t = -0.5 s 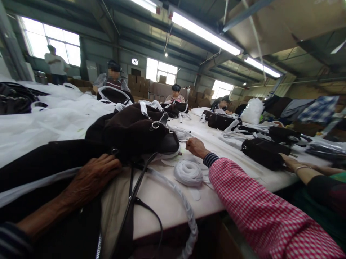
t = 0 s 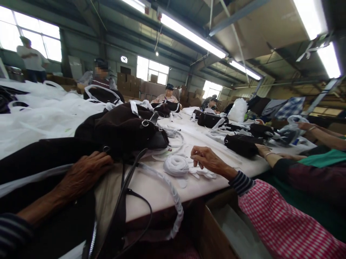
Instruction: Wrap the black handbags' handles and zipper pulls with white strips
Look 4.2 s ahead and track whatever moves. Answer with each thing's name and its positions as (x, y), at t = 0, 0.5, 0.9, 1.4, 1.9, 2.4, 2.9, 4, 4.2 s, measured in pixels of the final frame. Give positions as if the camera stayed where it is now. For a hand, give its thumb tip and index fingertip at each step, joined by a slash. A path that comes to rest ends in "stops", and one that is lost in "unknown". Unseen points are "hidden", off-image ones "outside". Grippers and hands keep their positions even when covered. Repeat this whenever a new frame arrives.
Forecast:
black handbag with beige lining: (78, 198) (70, 206) (63, 220) (79, 201) (79, 199) (78, 196) (75, 204) stops
coiled white-wrapped strap: (176, 165) (176, 165) (176, 165) (176, 165) (170, 164) (171, 165) (177, 175) (190, 182) (191, 182)
right hand: (192, 158)/(192, 159) (168, 163)/(168, 167) (159, 165)/(160, 169) (176, 171)/(175, 174) (178, 176)/(175, 180) (165, 156)/(163, 156) (163, 164)/(163, 166) (172, 165)/(168, 167) (173, 165)/(166, 171)

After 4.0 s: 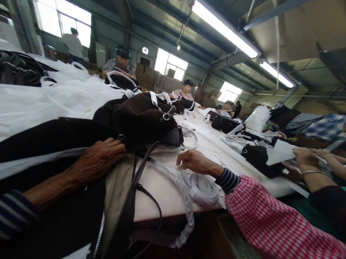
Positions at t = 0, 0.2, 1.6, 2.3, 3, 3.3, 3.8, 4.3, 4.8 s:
black handbag with beige lining: (86, 187) (86, 186) (84, 201) (76, 208) (79, 209) stops
coiled white-wrapped strap: (203, 189) (204, 189) (157, 181) (153, 188) (153, 185) (149, 186) (152, 181) (154, 181) (155, 191)
right hand: (185, 167)/(180, 168) (187, 167)/(178, 172) (135, 149)/(134, 155) (145, 165)/(145, 167) (152, 170)/(152, 171) (148, 168)/(151, 168) (141, 162)/(145, 162) (131, 163)/(134, 161) (131, 174)/(134, 177)

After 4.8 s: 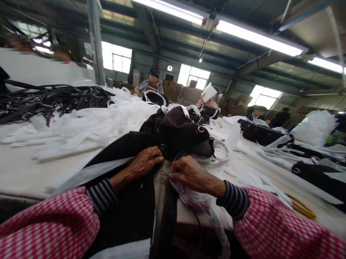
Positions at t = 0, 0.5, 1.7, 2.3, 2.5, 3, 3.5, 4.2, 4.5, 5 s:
coiled white-wrapped strap: (196, 197) (192, 196) (196, 200) (194, 199) (193, 199) (191, 198) (191, 199) (191, 191) (193, 189) (193, 188)
left hand: (163, 157)/(160, 163) (163, 159)/(161, 163) (163, 159)/(162, 164) (164, 160)/(161, 165) (164, 160)/(161, 165) (163, 160)/(164, 167) (163, 165)/(163, 168) (161, 162)/(161, 166) (162, 161)/(163, 163) (166, 160)/(164, 163)
right hand: (172, 178)/(175, 181) (174, 171)/(176, 176) (171, 172)/(173, 177) (170, 172)/(170, 174) (169, 170)/(170, 173) (167, 171)/(166, 167) (167, 172)/(166, 171) (167, 171)/(168, 167) (176, 170)/(171, 170) (185, 162)/(186, 167)

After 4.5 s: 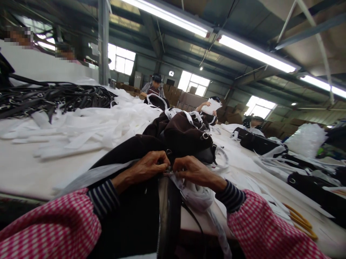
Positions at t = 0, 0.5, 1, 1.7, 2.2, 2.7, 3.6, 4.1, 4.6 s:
black handbag with beige lining: (141, 203) (141, 202) (142, 195) (142, 195) (142, 197) (141, 198) (141, 197) (140, 196) (139, 199)
coiled white-wrapped strap: (197, 196) (197, 194) (192, 194) (190, 194) (190, 196) stops
left hand: (167, 166)/(167, 168) (172, 165)/(170, 167) (172, 166)/(174, 163) (172, 163)/(172, 168) (171, 165)/(173, 169) (170, 167)/(170, 172) (171, 165)/(169, 170) stops
right hand: (180, 175)/(175, 175) (189, 168)/(190, 173) (177, 156)/(177, 157) (174, 158)/(173, 163) (172, 161)/(173, 166) (171, 165)/(173, 170) (171, 162)/(173, 166) (170, 162)/(173, 166) (169, 164)/(172, 168)

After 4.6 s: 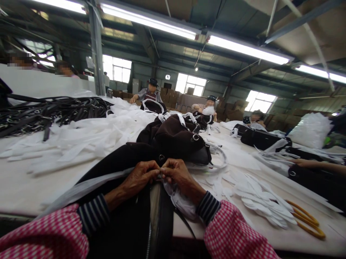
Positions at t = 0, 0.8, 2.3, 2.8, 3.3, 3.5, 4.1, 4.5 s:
black handbag with beige lining: (130, 207) (126, 212) (123, 188) (123, 193) (154, 72) (170, 125) stops
coiled white-wrapped strap: (183, 201) (188, 199) (150, 202) (149, 216) (172, 52) hidden hidden hidden
black handbag with silver rings: (176, 136) (176, 136) (176, 136) (176, 136) (176, 136) (172, 136) (176, 142) (143, 179)
left hand: (161, 170)/(159, 176) (160, 181)/(162, 184) unknown
right hand: (159, 169)/(164, 172) (185, 211)/(181, 187) (170, 196)/(172, 208) (166, 231)/(172, 222) (193, 70)/(194, 72) (186, 119)/(187, 124) (183, 151)/(184, 147) (171, 215)/(162, 200)

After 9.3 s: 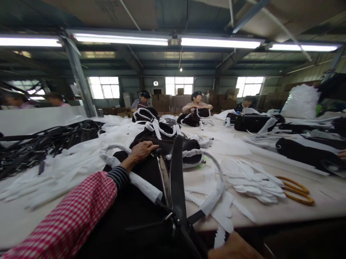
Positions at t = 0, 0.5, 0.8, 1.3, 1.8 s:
black handbag with silver rings: (151, 212) (149, 211) (143, 221) (132, 225) (132, 234)
left hand: (157, 145)/(152, 151) (168, 192)/(170, 194) unknown

